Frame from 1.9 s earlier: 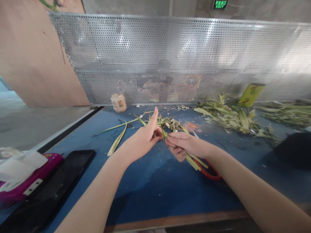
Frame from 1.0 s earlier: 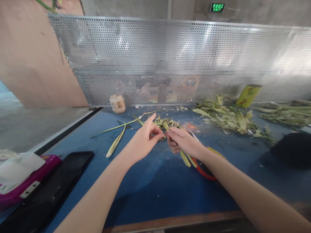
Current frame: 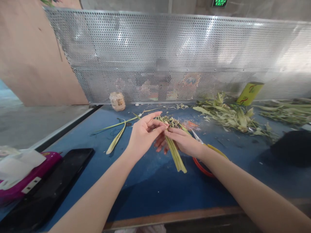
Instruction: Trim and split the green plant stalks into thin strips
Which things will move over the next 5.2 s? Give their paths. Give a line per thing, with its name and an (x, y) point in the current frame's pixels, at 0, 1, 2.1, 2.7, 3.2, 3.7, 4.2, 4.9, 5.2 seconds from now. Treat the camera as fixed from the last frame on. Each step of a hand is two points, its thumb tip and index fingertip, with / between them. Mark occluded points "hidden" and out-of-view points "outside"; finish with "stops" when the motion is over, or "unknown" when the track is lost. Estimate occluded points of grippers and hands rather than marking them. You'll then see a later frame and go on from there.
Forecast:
bunch of green plant stalks: (173, 149) (174, 144) (177, 150) (174, 139) (177, 134) (177, 139) (176, 142) (173, 141) (176, 143)
left hand: (166, 126)/(162, 112) (168, 128)/(164, 113) (168, 126)/(162, 111) (163, 123)/(156, 106) (160, 122)/(151, 104) (158, 120)/(152, 103) (168, 129)/(151, 103) (164, 128)/(152, 98) (164, 131)/(158, 101)
right hand: (164, 131)/(161, 140) (171, 125)/(172, 128) (177, 119)/(175, 122) (167, 131)/(164, 132) (169, 126)/(166, 127) (169, 129)/(167, 129) (167, 137)/(165, 128) (165, 131)/(162, 125) (166, 132)/(162, 123)

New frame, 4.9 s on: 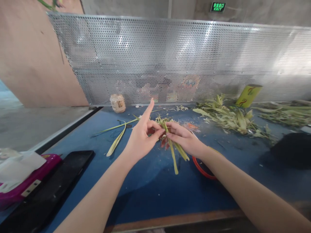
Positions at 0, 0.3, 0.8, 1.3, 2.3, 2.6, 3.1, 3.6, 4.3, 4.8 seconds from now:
bunch of green plant stalks: (173, 144) (177, 145) (177, 135) (177, 133) (179, 129) (178, 131) (176, 135) (178, 133) (180, 132) (179, 141)
left hand: (164, 131)/(153, 101) (165, 133)/(158, 104) (163, 132)/(152, 101) (165, 132)/(152, 106) (162, 136)/(162, 115) (161, 134)/(163, 114) (163, 135)/(170, 118) (160, 132)/(166, 107) (164, 135)/(178, 119) (161, 137)/(168, 113)
right hand: (165, 134)/(162, 127) (166, 134)/(163, 126) (170, 133)/(163, 134) (170, 131)/(164, 131) (169, 129)/(168, 134) (168, 130)/(168, 135) (169, 134)/(165, 136) (168, 133)/(167, 137) (168, 132)/(167, 133) (167, 136)/(168, 138)

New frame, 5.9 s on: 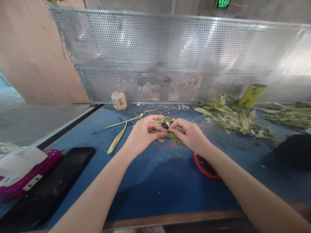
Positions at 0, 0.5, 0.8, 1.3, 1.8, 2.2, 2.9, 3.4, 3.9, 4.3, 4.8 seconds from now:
bunch of green plant stalks: (174, 137) (174, 136) (172, 137) (170, 138) (169, 140) (169, 141) stops
left hand: (166, 134)/(164, 118) (168, 134)/(165, 120) (168, 136)/(165, 122) (166, 131)/(162, 120) (165, 137)/(160, 117) (165, 138)/(163, 118) (166, 139)/(162, 115) (163, 139)/(164, 111) (160, 136)/(162, 110) (164, 135)/(159, 112) (163, 139)/(161, 117)
right hand: (170, 131)/(172, 133) (172, 131)/(171, 135) (172, 132)/(172, 135) (172, 132)/(170, 136) (172, 134)/(169, 138) (172, 135)/(168, 139) (171, 136)/(168, 140) (171, 136)/(169, 141) (170, 139)/(169, 143) (170, 137)/(168, 140) (170, 139)/(167, 140)

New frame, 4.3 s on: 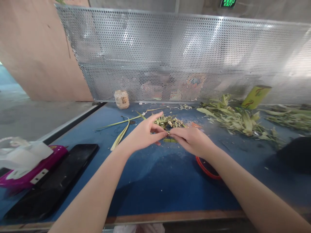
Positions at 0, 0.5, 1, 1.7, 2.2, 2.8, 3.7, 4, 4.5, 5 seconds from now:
bunch of green plant stalks: (172, 140) (172, 141) (173, 139) (174, 137) (175, 134) (179, 134) (182, 135) (181, 137) (174, 142) (177, 142)
left hand: (168, 133)/(162, 111) (167, 138)/(164, 116) (166, 128)/(166, 117) (170, 127)/(161, 112) (169, 123)/(163, 112) (168, 122)/(167, 112) (165, 121)/(163, 113) (163, 120)/(163, 112) (163, 121)/(164, 114) (169, 123)/(173, 115)
right hand: (173, 136)/(171, 139) (173, 137)/(169, 139) (174, 134)/(171, 137) (176, 132)/(174, 136) (177, 130)/(174, 134) (178, 127)/(177, 131) (180, 123)/(184, 127) (182, 123)/(185, 128) (181, 125)/(187, 129) (185, 129)/(188, 137)

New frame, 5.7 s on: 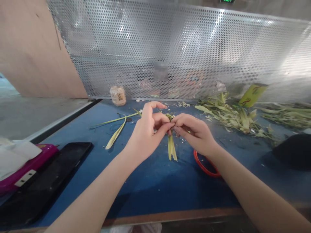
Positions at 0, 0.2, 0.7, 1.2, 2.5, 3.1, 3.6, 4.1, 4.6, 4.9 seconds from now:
bunch of green plant stalks: (171, 140) (171, 141) (172, 140) (171, 139) (168, 149) (167, 148) (168, 146) (167, 145) (173, 149) (183, 149)
left hand: (171, 127)/(164, 109) (170, 122)/(159, 109) (172, 125)/(165, 111) (175, 127)/(178, 123) (166, 125)/(166, 97) (171, 132)/(165, 98) (171, 129)/(163, 99) (173, 122)/(163, 105) (171, 120)/(163, 107) (172, 121)/(165, 107)
right hand: (177, 128)/(180, 135) (180, 125)/(180, 130) (178, 122)/(176, 123) (178, 127)/(170, 124) (179, 127)/(176, 126) (175, 125)/(174, 122) (176, 127)/(176, 124) (175, 127)/(177, 123) (177, 127)/(175, 126) (182, 126)/(173, 127)

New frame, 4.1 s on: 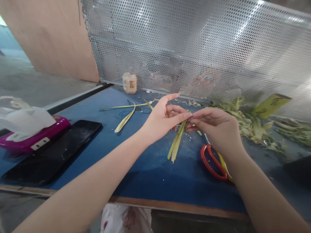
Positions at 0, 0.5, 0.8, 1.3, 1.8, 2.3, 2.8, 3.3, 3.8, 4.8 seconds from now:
bunch of green plant stalks: (179, 137) (185, 142) (196, 144) (216, 152) (199, 146) (199, 141) (198, 135) (189, 129) (190, 131) (198, 131)
left hand: (190, 115)/(181, 96) (188, 113)/(180, 98) (189, 114)/(183, 99) (194, 120)/(182, 94) (190, 119)/(185, 97) (182, 116)/(182, 104) (181, 120)/(184, 112) (187, 122)/(181, 113) (188, 119)/(181, 112) (202, 136)/(191, 99)
right hand: (191, 121)/(194, 117) (194, 122)/(192, 120) (199, 121)/(190, 120) (202, 127)/(191, 122) (197, 121)/(193, 120) (194, 121)/(192, 116) (192, 121)/(196, 118) (192, 121)/(195, 120) (196, 120)/(201, 116) (206, 117)/(212, 115)

